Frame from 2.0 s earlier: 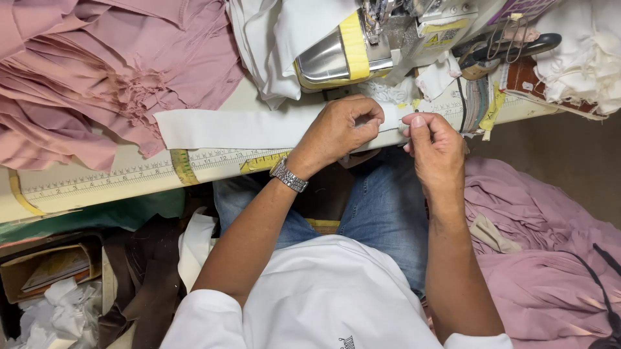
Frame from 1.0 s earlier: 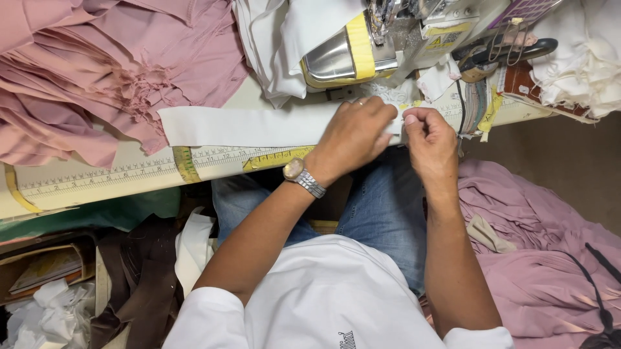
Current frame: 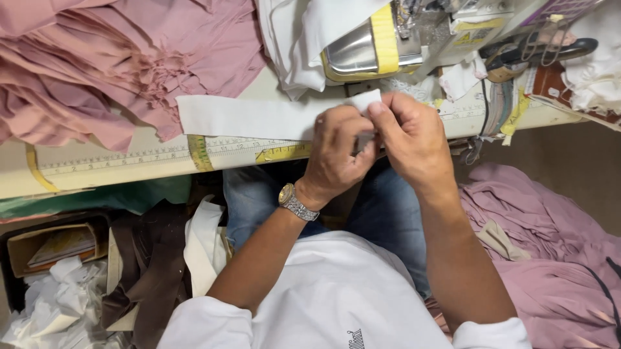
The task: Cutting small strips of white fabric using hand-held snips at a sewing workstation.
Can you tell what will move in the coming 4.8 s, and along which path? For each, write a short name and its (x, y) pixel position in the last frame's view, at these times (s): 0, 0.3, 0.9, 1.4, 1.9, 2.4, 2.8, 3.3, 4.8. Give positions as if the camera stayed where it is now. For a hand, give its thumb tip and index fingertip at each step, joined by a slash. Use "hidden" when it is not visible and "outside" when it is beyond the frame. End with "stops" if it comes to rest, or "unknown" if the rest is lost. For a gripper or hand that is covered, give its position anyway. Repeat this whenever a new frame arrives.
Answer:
white fabric strip: (286, 117) (341, 103) (373, 169) (361, 171) (380, 140) (393, 50) (378, 5) (326, 21) (326, 21)
white fabric strip: hidden hidden (303, 117) (303, 117) (303, 117) (303, 117) (303, 117) (286, 126) (359, 162)
left hand: (373, 137)/(367, 125) (233, 106)/(233, 79) (356, 158)/(376, 152) (371, 156)/(363, 155) (371, 126)/(367, 102) (376, 30)/(380, 32) outside (379, 140)/(372, 105) (368, 135)/(369, 136)
right hand: (378, 104)/(370, 120) (439, 84)/(437, 106) (385, 146)/(379, 144) (381, 156)/(372, 150) (406, 126)/(392, 127) (416, 52)/(424, 50) (423, 51)/(423, 58) (411, 116)/(414, 119) (381, 145)/(375, 142)

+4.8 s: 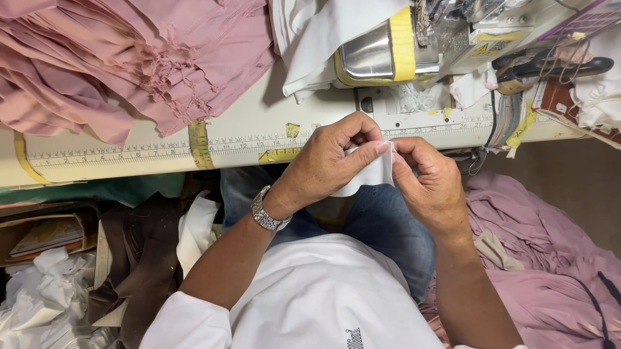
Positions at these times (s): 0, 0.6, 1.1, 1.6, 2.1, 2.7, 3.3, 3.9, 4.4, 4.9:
white fabric strip: (371, 172) (384, 146) (411, 59) (385, 6) (340, 31) (333, 53) (354, 69) (260, 216) hidden hidden
black thread snips: hidden hidden hidden hidden hidden outside (415, 57) (327, 188) (296, 196) (305, 156)
left hand: (381, 143)/(381, 144) (386, 120)/(390, 101) (396, 31)/(394, 40) outside (323, 16)/outside (338, 6)/(318, 29) (357, 36)/(338, 48) (263, 211)/(250, 185) (287, 188)/(282, 153) (283, 206)/(285, 197)
right hand: (390, 153)/(384, 149) (416, 120)/(405, 121) (429, 61)/(440, 61) (431, 93)/(434, 98) outside outside (406, 73)/(417, 45) (325, 197)/(325, 181) (294, 203)/(295, 193) (307, 159)/(305, 150)

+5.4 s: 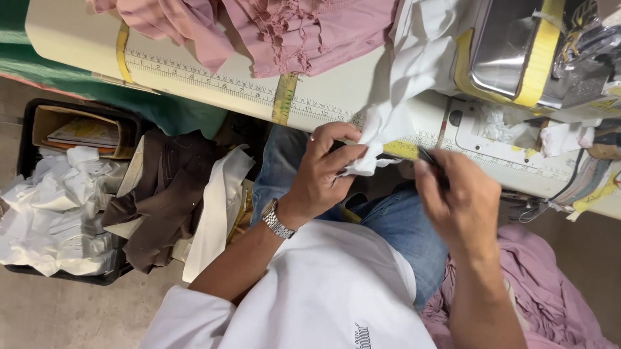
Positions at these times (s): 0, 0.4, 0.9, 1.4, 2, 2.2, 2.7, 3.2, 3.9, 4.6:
black thread snips: (430, 161) (398, 161) (414, 137) (399, 173) (393, 171) (403, 173) (394, 169) (415, 175) (383, 185) (360, 176)
bunch of white fabric pieces: (365, 158) (357, 172) (369, 162) (377, 152) (357, 165) (369, 156) (347, 159) (321, 187) (354, 161) (324, 201)
left hand: (360, 161)/(366, 152) (356, 172)/(366, 143) (369, 172)/(368, 164) (373, 163)/(381, 146) (361, 171)/(368, 127) (366, 166)/(375, 148) (359, 171)/(363, 131) (327, 192)/(336, 182) (354, 176)/(374, 141) (325, 206)/(349, 197)
right hand: (421, 166)/(428, 154) (388, 163)/(398, 152) (405, 145)/(420, 133) (399, 175)/(396, 168) (380, 174)/(393, 165) (404, 177)/(403, 168) (387, 172)/(397, 161) (403, 177)/(415, 166) (383, 188)/(377, 179) (362, 180)/(363, 172)

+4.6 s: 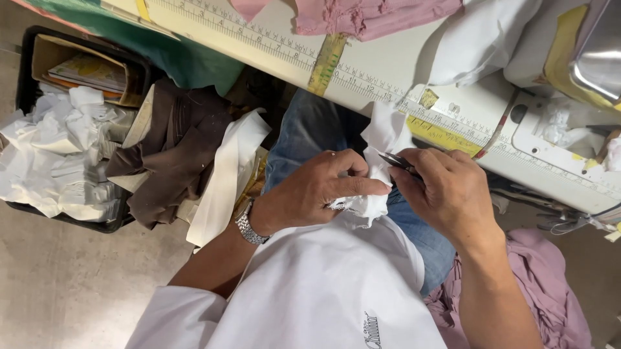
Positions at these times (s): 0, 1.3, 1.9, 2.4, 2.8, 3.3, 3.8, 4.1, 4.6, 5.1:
black thread snips: (400, 165) (456, 160) (467, 150) (437, 159) (448, 172) (496, 182) (422, 158) (414, 164) (423, 134) (460, 123)
bunch of white fabric pieces: (369, 194) (384, 178) (274, 153) (145, 158) (158, 159) stops
bunch of white fabric pieces: hidden hidden hidden hidden hidden (444, 135) (379, 155) (410, 146) (392, 151) (400, 137)
left hand: (357, 193)/(389, 189) (372, 184)/(394, 166) (273, 164)/(270, 109) (178, 183)/(180, 164) (231, 146)/(226, 128) (430, 144)/(441, 144) (381, 170)/(392, 164) (411, 140)/(432, 124) (374, 158)/(400, 147) (391, 147)/(381, 153)
right hand: (401, 170)/(405, 161) (447, 162)/(451, 153) (460, 152)/(459, 137) (424, 158)/(442, 151) (441, 176)/(447, 163) (489, 186)/(496, 172) (410, 158)/(423, 151) (404, 169)/(412, 159) (417, 139)/(427, 130) (450, 132)/(469, 123)

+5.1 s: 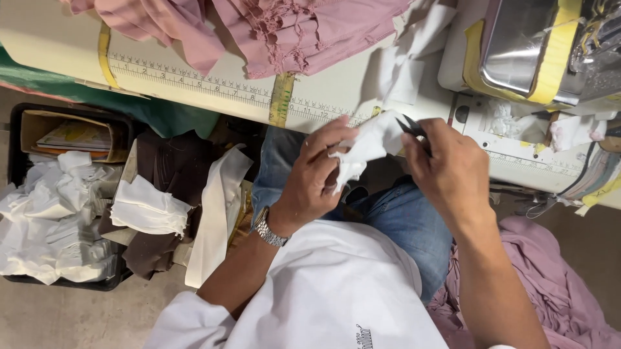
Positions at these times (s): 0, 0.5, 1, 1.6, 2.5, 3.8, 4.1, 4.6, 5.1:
black thread snips: (414, 131) (392, 154) (368, 174) (383, 160) (398, 160) (382, 116) (385, 118) hidden hidden
bunch of white fabric pieces: (361, 152) (339, 185) (363, 167) (357, 173) (360, 182) (279, 196) (272, 200) (90, 209) (125, 205)
left hand: (354, 163)/(346, 170) (326, 193)/(331, 195) (362, 153)/(380, 125) (366, 172)/(360, 168) (356, 174)/(370, 109) (304, 194)/(318, 149) (310, 184)/(324, 149) (155, 171)/(144, 151) (186, 215)/(172, 196)
right hand: (407, 140)/(423, 129) (392, 159)/(400, 151) (370, 181)/(369, 174) (386, 165)/(387, 157) (397, 165)/(398, 154) (386, 121)/(386, 122) (381, 122)/(390, 120) unknown

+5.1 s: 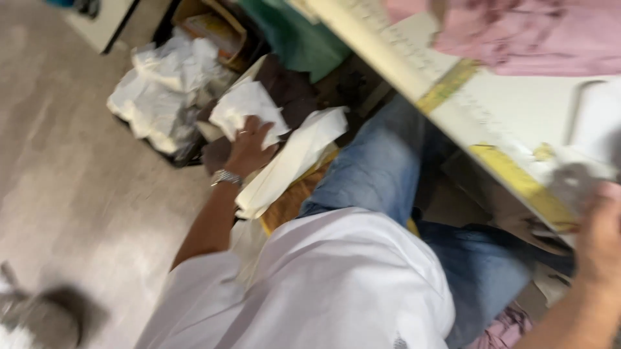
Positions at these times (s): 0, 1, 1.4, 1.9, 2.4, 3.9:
black thread snips: hidden outside (563, 215) (495, 193) outside outside
bunch of white fabric pieces: (248, 110) (287, 131) stops
bunch of white fabric pieces: hidden outside (419, 178) (460, 196) (542, 181) hidden
left hand: (275, 145)/(273, 123) outside (419, 160)/(423, 166) (472, 191)/(497, 167) (531, 194)/(514, 187) outside

